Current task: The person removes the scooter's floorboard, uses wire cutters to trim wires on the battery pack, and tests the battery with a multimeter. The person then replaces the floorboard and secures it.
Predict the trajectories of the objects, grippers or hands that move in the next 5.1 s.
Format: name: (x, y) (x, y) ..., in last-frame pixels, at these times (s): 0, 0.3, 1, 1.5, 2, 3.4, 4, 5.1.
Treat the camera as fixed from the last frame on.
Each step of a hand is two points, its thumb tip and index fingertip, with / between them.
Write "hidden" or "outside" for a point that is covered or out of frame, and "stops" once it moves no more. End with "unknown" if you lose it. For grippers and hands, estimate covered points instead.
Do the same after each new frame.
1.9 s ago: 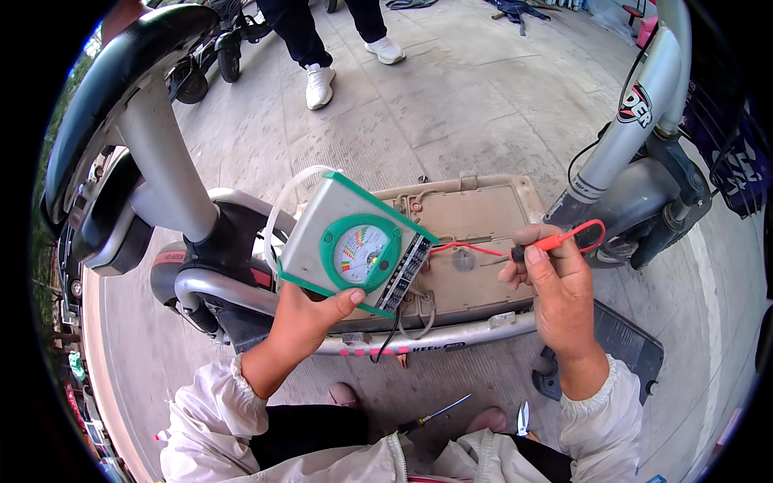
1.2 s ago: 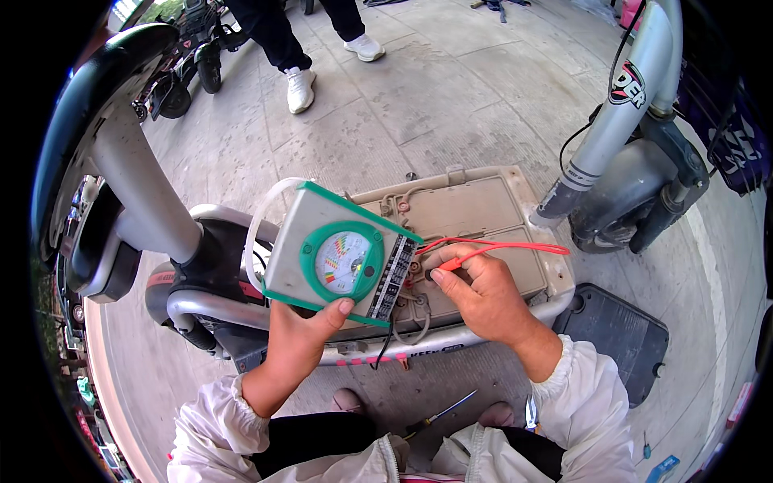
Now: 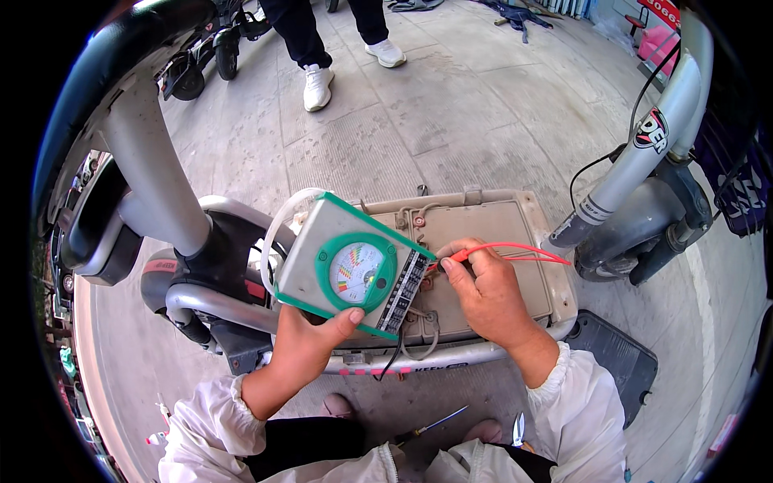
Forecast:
green and white analog battery tester: (354, 266) (346, 271) (348, 274) (348, 269) (350, 267) (352, 263) (353, 263) (314, 199)
red test probe with lead: (452, 260) (443, 261) (467, 260) (454, 279) (464, 267) (456, 274) hidden (464, 209)
left hand: (362, 311)/(329, 265) (358, 314)/(328, 273) (357, 317)/(329, 275) (352, 311)/(320, 270) (357, 310)/(328, 270) (362, 306)/(334, 263) (363, 306)/(337, 266) (318, 226)/(305, 209)
right hand: (446, 264)/(447, 257) (441, 265)/(442, 257) (463, 260)/(461, 253) (446, 285)/(445, 279) (457, 270)/(456, 262) (450, 279)/(452, 271) unknown

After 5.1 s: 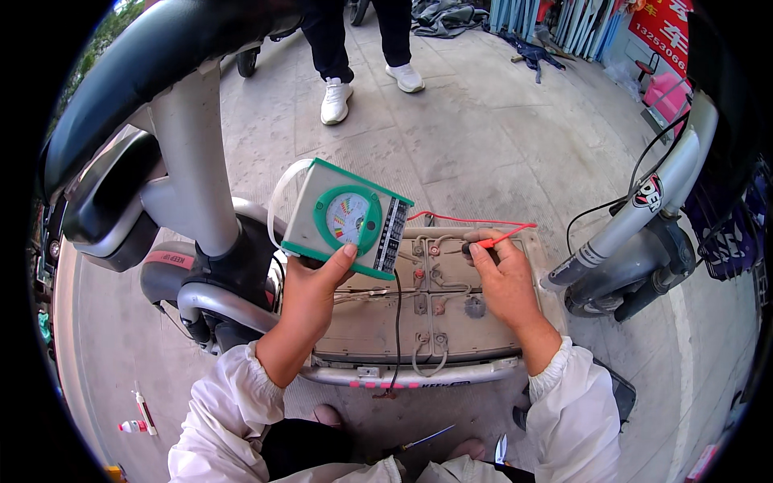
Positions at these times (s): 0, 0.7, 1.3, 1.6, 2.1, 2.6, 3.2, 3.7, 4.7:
green and white analog battery tester: (347, 219) (344, 220) (371, 228) (377, 229) (378, 231) (379, 231) (381, 228) (382, 228) (340, 209)
red test probe with lead: (479, 245) (455, 226) (500, 233) (496, 236) (481, 235) (470, 237) (457, 237) (453, 237) (470, 250)
left hand: (350, 245)/(333, 226) (349, 247)/(335, 230) (382, 258)/(360, 232) (388, 263)/(363, 232) (387, 264)/(362, 237) (392, 265)/(366, 239) (392, 265)/(367, 234) (392, 264)/(366, 234) (348, 240)/(324, 217)
right hand: (474, 249)/(473, 240) (447, 232)/(449, 228) (499, 229)/(494, 226) (494, 233)/(490, 230) (477, 235)/(473, 230) (462, 236)/(461, 233) (454, 238)/(453, 240) (449, 239)/(451, 238) (461, 252)/(458, 246)

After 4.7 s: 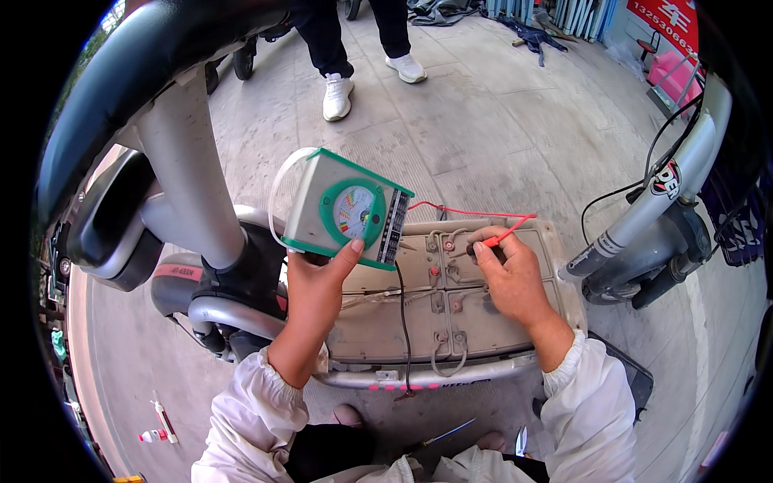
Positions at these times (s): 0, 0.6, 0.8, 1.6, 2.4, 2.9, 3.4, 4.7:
green and white analog battery tester: (348, 209) (343, 212) (344, 216) (341, 218) (373, 200) (373, 207) (376, 200) (390, 187)
red test probe with lead: (484, 244) (461, 231) (456, 228) (472, 267) (483, 256) (470, 250) (467, 254) (469, 264)
left hand: (358, 242)/(332, 218) (350, 244)/(330, 226) (348, 247)/(325, 224) (341, 249)/(318, 226) (378, 226)/(353, 209) (378, 235)/(352, 214) (386, 229)/(355, 203) (386, 211)/(370, 190)
right hand: (475, 247)/(472, 240) (455, 234)/(456, 228) (453, 232)/(454, 226) (465, 276)/(460, 270) (479, 262)/(474, 251) (464, 255)/(460, 245) (463, 260)/(458, 249) (463, 266)/(462, 259)

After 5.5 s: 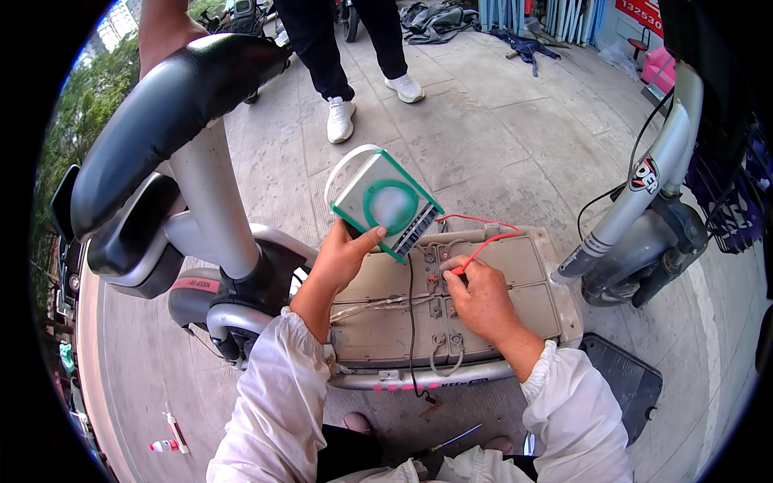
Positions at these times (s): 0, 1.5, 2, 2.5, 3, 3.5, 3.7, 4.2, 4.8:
green and white analog battery tester: (386, 204) (355, 261) (373, 254) (380, 257) stops
red test probe with lead: (457, 272) (480, 345) (477, 317) (474, 328) (490, 335) (481, 342) (480, 341) (470, 345) (464, 345)
left hand: (382, 227)/(368, 207) (343, 292)/(336, 267) (369, 285)/(352, 258) (374, 289)/(361, 261) stops
right hand: (449, 276)/(449, 271) (473, 350)/(468, 342) (472, 321)/(468, 309) (468, 333)/(463, 320) (484, 337)/(480, 330) (472, 345)/(470, 334) (470, 344)/(470, 333) (460, 349)/(460, 339) (456, 349)/(457, 339)

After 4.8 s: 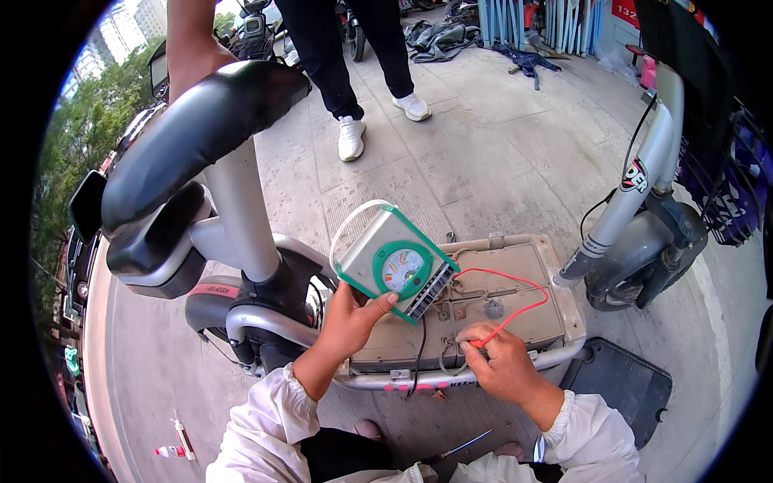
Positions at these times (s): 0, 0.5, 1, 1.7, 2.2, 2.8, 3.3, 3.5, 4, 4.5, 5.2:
green and white analog battery tester: (396, 263) (394, 268) (392, 269) (391, 268) (416, 286) stops
red test probe with lead: (472, 344) (537, 304) (506, 316) (493, 320) (518, 304) (512, 305) (509, 305) (498, 307) (499, 307) (492, 314) (489, 317)
left hand: (393, 295)/(376, 267) (387, 294)/(374, 276) (386, 295)/(373, 277) (385, 295)/(373, 276) (406, 320)/(394, 286) (413, 324)/(398, 287) stops
right hand: (464, 348)/(465, 339) (533, 301)/(528, 299) (500, 318)/(498, 309) (488, 324)/(485, 315) (513, 302)/(510, 294) (506, 305)/(502, 298) (502, 305)/(499, 299) (492, 308)/(491, 301) (493, 307)/(492, 300) (485, 317)/(487, 308) (484, 320)/(484, 311)

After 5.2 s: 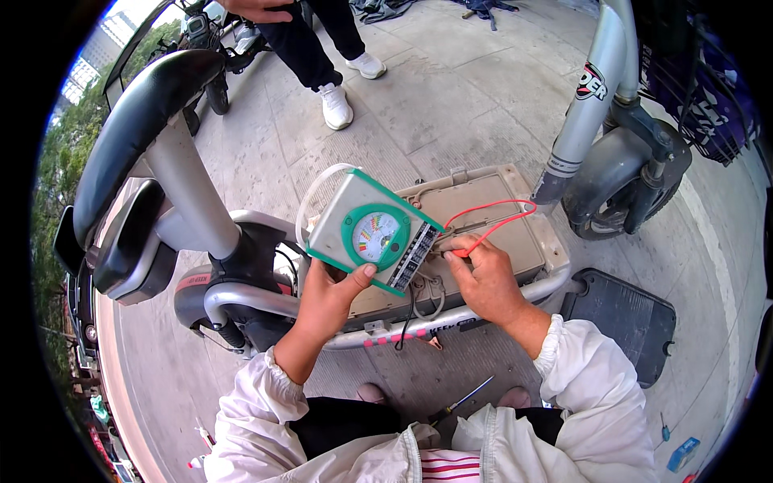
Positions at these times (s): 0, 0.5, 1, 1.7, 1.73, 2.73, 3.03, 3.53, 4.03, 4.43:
green and white analog battery tester: (373, 232) (362, 237) (241, 368) (322, 323) (330, 322) (567, 443) (582, 428) stops
red test probe with lead: (457, 254) (467, 249) (379, 401) hidden hidden (540, 476) (553, 461) (541, 469) stops
left hand: (374, 267)/(353, 235) (360, 273)/(336, 240) (228, 419)/(228, 374) (280, 377)/(299, 312) (276, 366)/(305, 310) (401, 437)/(415, 413) (431, 459)/(436, 434) outside/(370, 479) outside unknown
right hand: (452, 257)/(451, 248) (460, 254)/(455, 242) (366, 417)/(343, 379) (367, 421)/(368, 324) (365, 418)/(372, 325) (559, 458)/(545, 457) (572, 449)/(564, 446) outside unknown

